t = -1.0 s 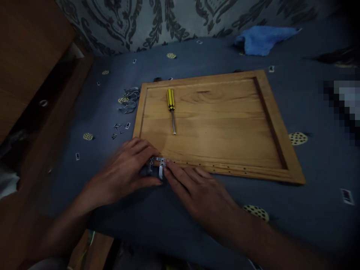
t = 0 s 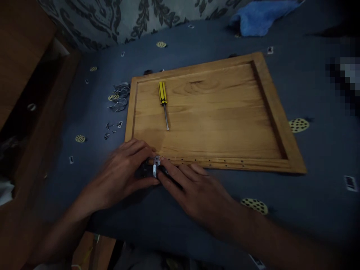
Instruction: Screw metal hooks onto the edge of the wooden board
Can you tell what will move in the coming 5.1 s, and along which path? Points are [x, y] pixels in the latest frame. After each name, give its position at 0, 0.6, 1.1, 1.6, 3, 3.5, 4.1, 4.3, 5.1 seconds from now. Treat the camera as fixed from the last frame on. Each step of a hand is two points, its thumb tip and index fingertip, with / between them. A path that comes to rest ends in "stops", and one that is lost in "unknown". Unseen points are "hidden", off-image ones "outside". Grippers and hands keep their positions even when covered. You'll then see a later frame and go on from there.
metal strip with three hooks: [152, 166] [144, 165] [145, 162] [147, 162] [144, 163] [145, 165] stops
small metal screw: hidden hidden hidden hidden [141, 153] [154, 158] stops
left hand: [162, 178]/[157, 163] [142, 157]/[139, 143] [109, 125]/[114, 124] [103, 124]/[112, 122] [143, 156]/[141, 150] [152, 155]/[156, 158] [153, 158]/[152, 158] [154, 158]/[154, 158] [157, 160]/[157, 157]
right hand: [171, 181]/[156, 170] [180, 181]/[158, 171] [185, 181]/[159, 173] [188, 180]/[160, 171] [181, 179]/[158, 171] [179, 179]/[157, 169] [173, 179]/[157, 170] stops

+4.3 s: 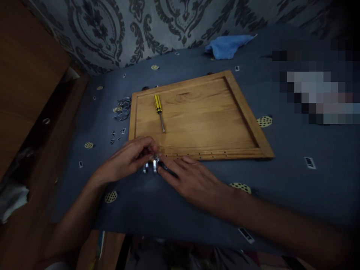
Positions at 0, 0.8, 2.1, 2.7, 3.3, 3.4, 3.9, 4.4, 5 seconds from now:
yellow and black screwdriver: [159, 113] [159, 113] [159, 113] [159, 113] [159, 113] [159, 113] [165, 112] [170, 122] [171, 132]
left hand: [155, 155]/[154, 155] [157, 156]/[157, 154] [159, 165]/[153, 152] [159, 173]/[156, 144] [160, 173]/[156, 147] [160, 173]/[156, 148] stops
right hand: [171, 173]/[158, 167] [171, 173]/[159, 167] [171, 174]/[158, 167] [177, 173]/[159, 168] [173, 154]/[161, 149] [170, 136]/[162, 132] [154, 105]/[158, 103] [165, 112]/[174, 111] [166, 124]/[174, 129]

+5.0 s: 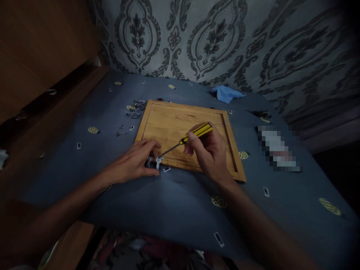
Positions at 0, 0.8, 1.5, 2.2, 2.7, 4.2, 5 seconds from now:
yellow and black screwdriver: [187, 139] [178, 142] [167, 140] [170, 137] [168, 139] stops
right hand: [186, 132]/[189, 138] [170, 140]/[184, 144] [157, 141]/[167, 137] [158, 135]/[175, 134] [160, 139]/[174, 144] [158, 142]/[171, 141] [156, 143]/[170, 143]

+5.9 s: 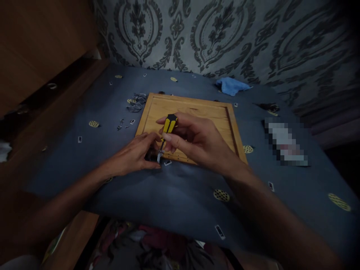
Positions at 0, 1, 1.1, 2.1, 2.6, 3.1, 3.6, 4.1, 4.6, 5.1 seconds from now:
yellow and black screwdriver: [166, 134] [168, 133] [168, 132] [177, 126] [171, 130] [171, 131] [171, 130] [176, 127] [172, 130] [177, 126]

